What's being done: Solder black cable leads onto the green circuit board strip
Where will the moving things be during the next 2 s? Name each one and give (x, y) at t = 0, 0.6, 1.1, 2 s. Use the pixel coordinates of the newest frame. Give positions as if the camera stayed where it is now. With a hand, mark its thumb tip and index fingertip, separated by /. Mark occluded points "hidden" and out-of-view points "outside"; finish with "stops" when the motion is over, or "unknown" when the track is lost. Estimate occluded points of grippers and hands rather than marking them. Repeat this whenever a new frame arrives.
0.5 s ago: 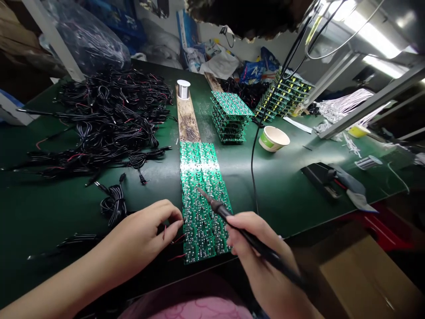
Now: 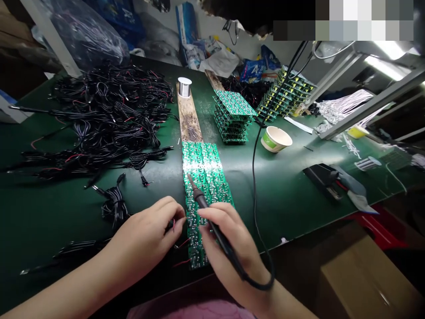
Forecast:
black soldering iron: (214, 227) (252, 247) (253, 249) (260, 232)
left hand: (183, 219)/(179, 226) (181, 223)/(177, 231) (182, 223)/(177, 230) (181, 203)/(181, 210)
right hand: (209, 228)/(198, 217) (242, 240)/(234, 241) (239, 243)/(233, 239) (250, 229)/(244, 220)

